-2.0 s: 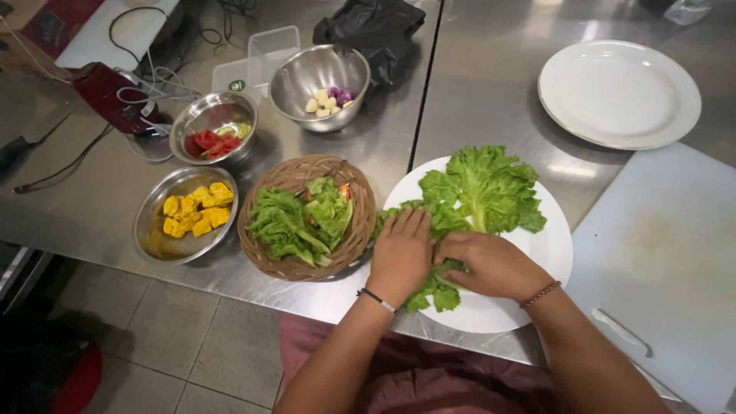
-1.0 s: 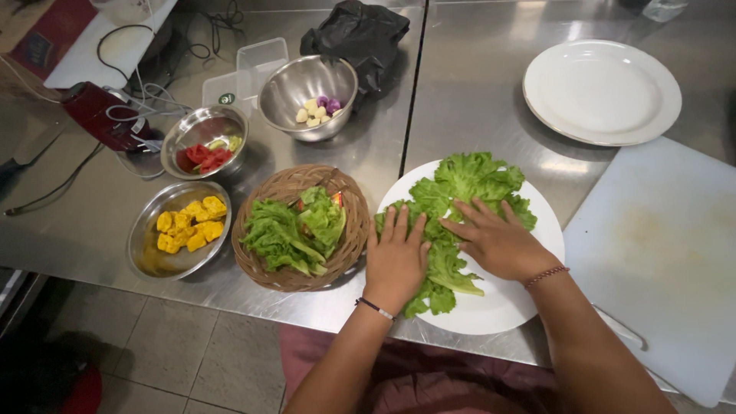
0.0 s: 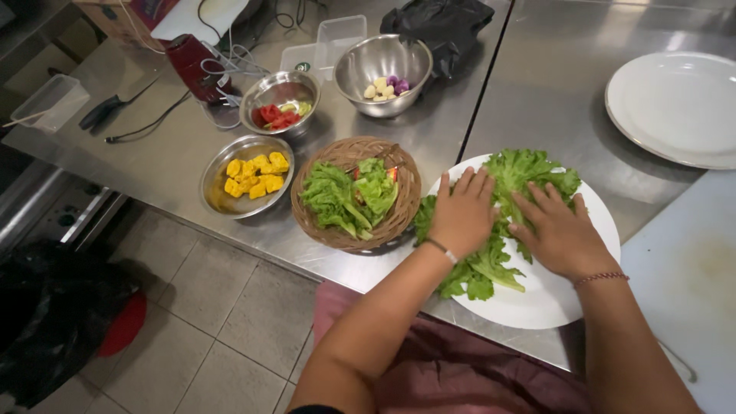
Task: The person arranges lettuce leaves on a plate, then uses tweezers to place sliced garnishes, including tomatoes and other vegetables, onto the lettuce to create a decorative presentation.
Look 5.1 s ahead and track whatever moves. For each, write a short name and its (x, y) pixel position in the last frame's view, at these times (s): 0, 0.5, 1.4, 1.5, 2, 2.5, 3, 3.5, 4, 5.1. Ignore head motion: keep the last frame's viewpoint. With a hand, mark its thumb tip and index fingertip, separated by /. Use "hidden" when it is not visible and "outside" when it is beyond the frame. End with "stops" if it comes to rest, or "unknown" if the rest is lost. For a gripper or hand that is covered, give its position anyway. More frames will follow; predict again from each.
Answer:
long ruffled lettuce leaf: (332, 199) (332, 199) (332, 199) (332, 199) (332, 199) (332, 192) (401, 169) (422, 209) (434, 230) (442, 227)
curly green lettuce leaf: (469, 255) (462, 236) (456, 229) (453, 227) (454, 238) stops
left hand: (495, 209)/(488, 176) (463, 272)/(460, 239) (458, 283)/(455, 263) (458, 285)/(456, 262) (449, 277)/(444, 256) (443, 277)/(437, 261) (439, 276)/(440, 250) (430, 255)/(429, 235) (424, 260)/(435, 246) (421, 250)/(417, 229)
right hand: (512, 228)/(517, 194) (493, 245)/(485, 235) (476, 266)/(475, 252) (481, 258)/(479, 242) (402, 225)/(399, 210) (356, 192)/(360, 185) (427, 151)/(427, 149) (435, 246)/(431, 231) (477, 224)/(461, 233) (480, 256)/(473, 218)

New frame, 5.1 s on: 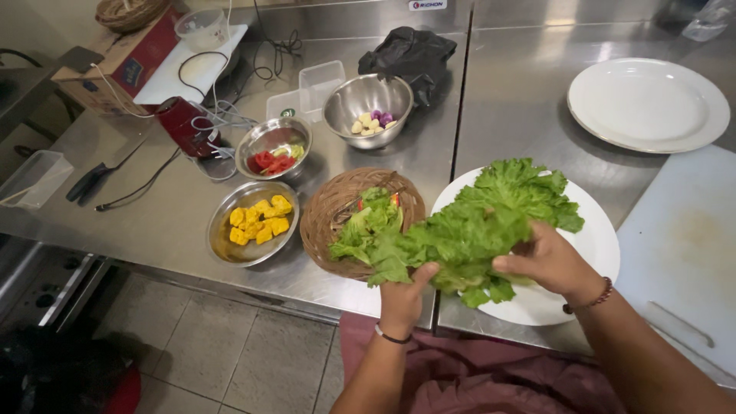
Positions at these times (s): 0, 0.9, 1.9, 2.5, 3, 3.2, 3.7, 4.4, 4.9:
long ruffled lettuce leaf: (451, 243) (409, 240) (483, 276) (605, 257) (572, 252) (563, 252) (562, 255) (569, 251) (572, 252)
left hand: (437, 267)/(428, 248) (423, 250)/(408, 220) (465, 285)/(438, 230) (571, 253)/(586, 207) (531, 258)/(541, 215) (527, 257)/(544, 227) (520, 260)/(532, 236) (517, 272)/(538, 251) (521, 278)/(543, 257)
right hand: (495, 264)/(480, 230) (447, 266)/(461, 261) (489, 275)/(489, 255) (608, 260)/(616, 239) (567, 261)/(563, 237) (563, 252)/(557, 234) (561, 258)/(554, 227) (586, 239)/(583, 210) (594, 221)/(596, 214)

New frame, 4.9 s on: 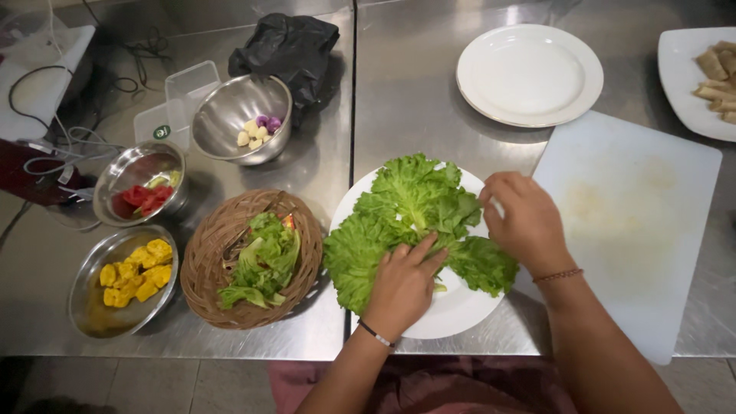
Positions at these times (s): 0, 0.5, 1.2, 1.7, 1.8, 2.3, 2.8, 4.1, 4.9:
long ruffled lettuce leaf: (469, 241) (471, 249) (471, 240) (473, 235) (475, 235) (471, 242) (473, 236) (462, 226) (464, 221)
left hand: (427, 277)/(445, 251) (429, 278)/(445, 250) (429, 276)/(446, 247) (428, 276)/(444, 247) (428, 276)/(444, 247) (428, 275)/(444, 246) (427, 272)/(443, 245) (439, 281)/(428, 264) (420, 293)/(413, 279)
right hand: (482, 207)/(482, 200) (458, 224)/(462, 216) (484, 200)/(472, 172) (496, 204)/(495, 184) (504, 204)/(500, 187) (465, 203)/(464, 189) (484, 197)/(484, 191) (474, 278)/(469, 262) (443, 284)/(430, 267)

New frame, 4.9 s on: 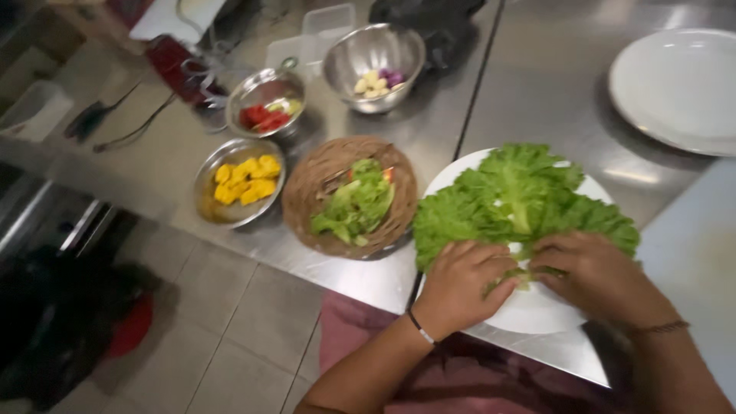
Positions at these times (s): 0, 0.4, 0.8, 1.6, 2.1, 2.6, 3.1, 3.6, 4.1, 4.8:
long ruffled lettuce leaf: (587, 227) (583, 225) (577, 226) (586, 225) (577, 218) (563, 248) (586, 229) (565, 183) (376, 209) (376, 209)
left hand: (513, 282)/(509, 266) (472, 291)/(466, 250) (476, 290)/(465, 251) (508, 323)/(499, 280) (505, 329)/(499, 285) (481, 305)/(477, 266) (477, 304)/(474, 255) (481, 305)/(476, 257) (475, 308)/(471, 259) (523, 312)/(511, 279)
right hand: (536, 282)/(527, 261) (534, 279)/(533, 265) (531, 280)/(529, 268) (532, 267)/(523, 257) (542, 253)/(535, 242) (547, 221)/(540, 218) (543, 271)/(535, 256) (589, 190)/(595, 169) (473, 199)/(459, 185) (530, 248)/(538, 241)

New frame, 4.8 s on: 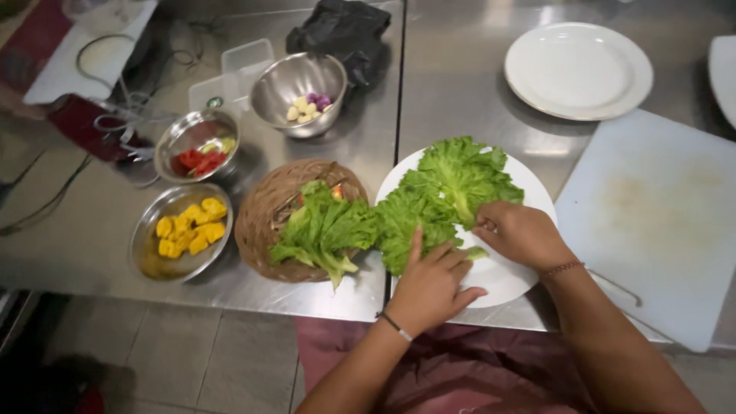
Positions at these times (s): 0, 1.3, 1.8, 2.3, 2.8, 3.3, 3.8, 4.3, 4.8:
long ruffled lettuce leaf: (332, 229) (332, 229) (333, 229) (253, 215) (271, 221) (276, 221) (281, 222) (267, 212) (270, 216)
small lettuce leaves: (311, 205) (311, 205) (311, 205) (311, 205) (311, 205) (303, 202) (317, 221) (312, 233) (308, 230)
red and orange packet: (337, 191) (337, 191) (337, 191) (337, 191) (337, 191) (337, 191) (337, 191) (337, 191) (302, 189)
metal tweezers: (278, 204) (278, 204) (278, 204) (278, 204) (278, 204) (278, 204) (278, 204) (308, 194) (256, 163)
left hand: (484, 292)/(467, 265) (320, 279)/(308, 249) (326, 243)/(329, 233) (227, 223)/(222, 210) (262, 234)/(257, 216) (289, 234)/(273, 218) (272, 232)/(263, 226) (294, 243)/(294, 214) (296, 248)/(298, 232)
right hand: (476, 232)/(481, 224) (437, 236)/(435, 224) (384, 225)/(380, 216) (392, 215)/(390, 205) (375, 221)/(369, 212) (328, 239)/(326, 217) (324, 200)/(304, 172) (325, 236)/(328, 230) (325, 195)/(313, 176)

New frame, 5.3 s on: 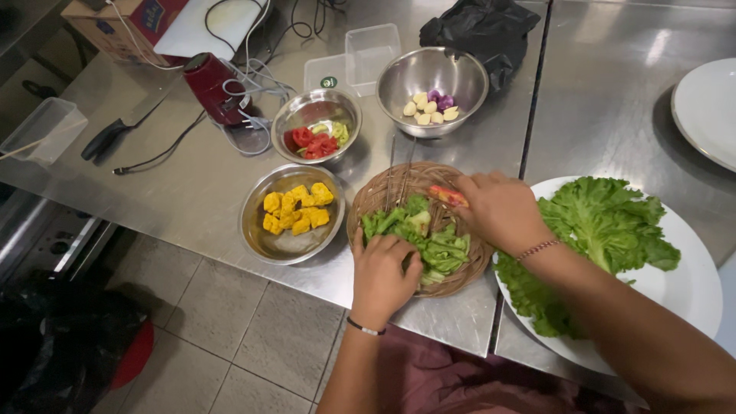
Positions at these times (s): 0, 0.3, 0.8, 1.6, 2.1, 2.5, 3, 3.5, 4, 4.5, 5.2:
brown wicker basket: (421, 229) (421, 229) (421, 229) (421, 229) (421, 229) (421, 229) (421, 229) (421, 229) (421, 220) (431, 205) (447, 215)
long ruffled lettuce leaf: (392, 228) (391, 229) (391, 228) (391, 228) (391, 231) (394, 237) (395, 244) (429, 244) stops
red and orange packet: (449, 197) (442, 201) (430, 208) (429, 215) (451, 207) stops
small red tomato: hidden hidden hidden (433, 221) (447, 223) (437, 215) (423, 205) stops
left hand: (416, 256)/(414, 254) (418, 258)/(413, 257) (415, 257)/(412, 244) (418, 258)/(408, 238) (417, 260)/(409, 240) (419, 267)/(413, 249) (398, 270)/(397, 256) (420, 312)/(407, 290) (427, 289)/(423, 278) (439, 276)/(437, 257) (550, 330)/(551, 309)
right hand: (457, 211)/(468, 192) (426, 225)/(417, 213) (443, 225)/(448, 219) (440, 236)/(424, 207) (451, 236)/(436, 207) (440, 226)/(429, 200) (465, 254)/(460, 247) (568, 349)/(585, 342) (604, 391)/(601, 364) (576, 377)/(581, 354) (631, 297)/(631, 288)

